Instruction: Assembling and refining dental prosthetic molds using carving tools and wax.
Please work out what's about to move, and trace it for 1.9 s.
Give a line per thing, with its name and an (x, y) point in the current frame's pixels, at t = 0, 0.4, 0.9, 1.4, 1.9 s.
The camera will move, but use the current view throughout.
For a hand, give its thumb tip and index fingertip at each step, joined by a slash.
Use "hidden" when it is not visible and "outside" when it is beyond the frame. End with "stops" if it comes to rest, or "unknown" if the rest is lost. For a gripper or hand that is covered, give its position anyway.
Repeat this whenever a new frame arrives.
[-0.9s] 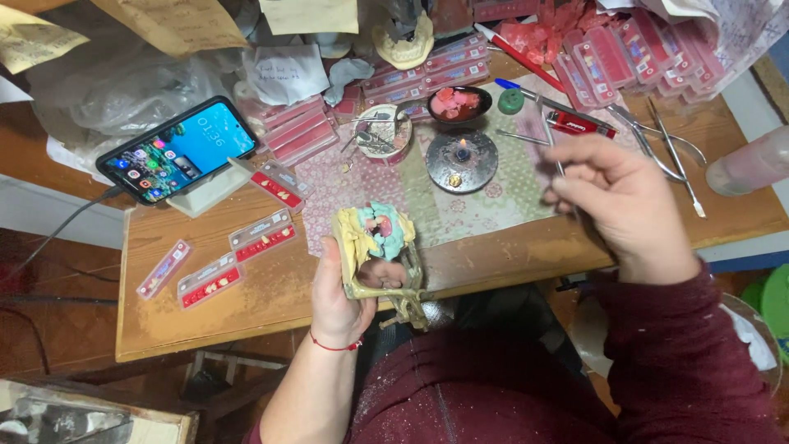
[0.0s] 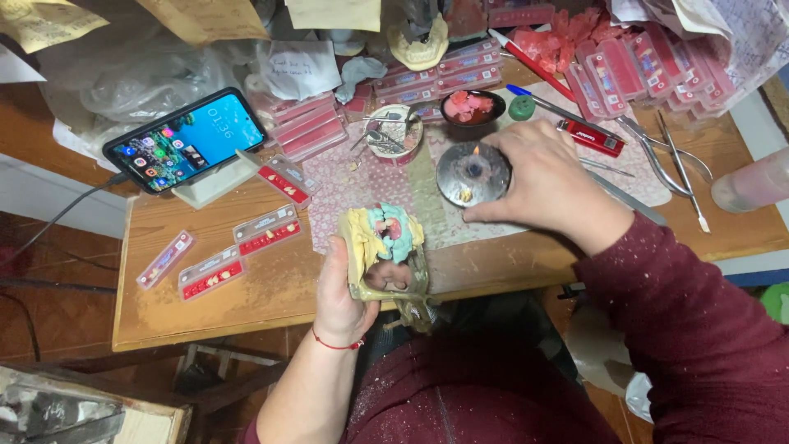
dental mold on articulator: (386, 255) (384, 253) (382, 257) (376, 254) (344, 285)
small green burner cap: (523, 107) (523, 107) (539, 86) (463, 184) (471, 217)
left hand: (330, 238)/(379, 217) (328, 235)/(380, 215) (326, 235)/(374, 208) (325, 246)/(364, 210) (381, 316)/(290, 245)
right hand: (470, 223)/(489, 142) (509, 164)/(506, 118) (522, 93)/(543, 78) (465, 205)/(468, 185) (410, 324)/(402, 276)

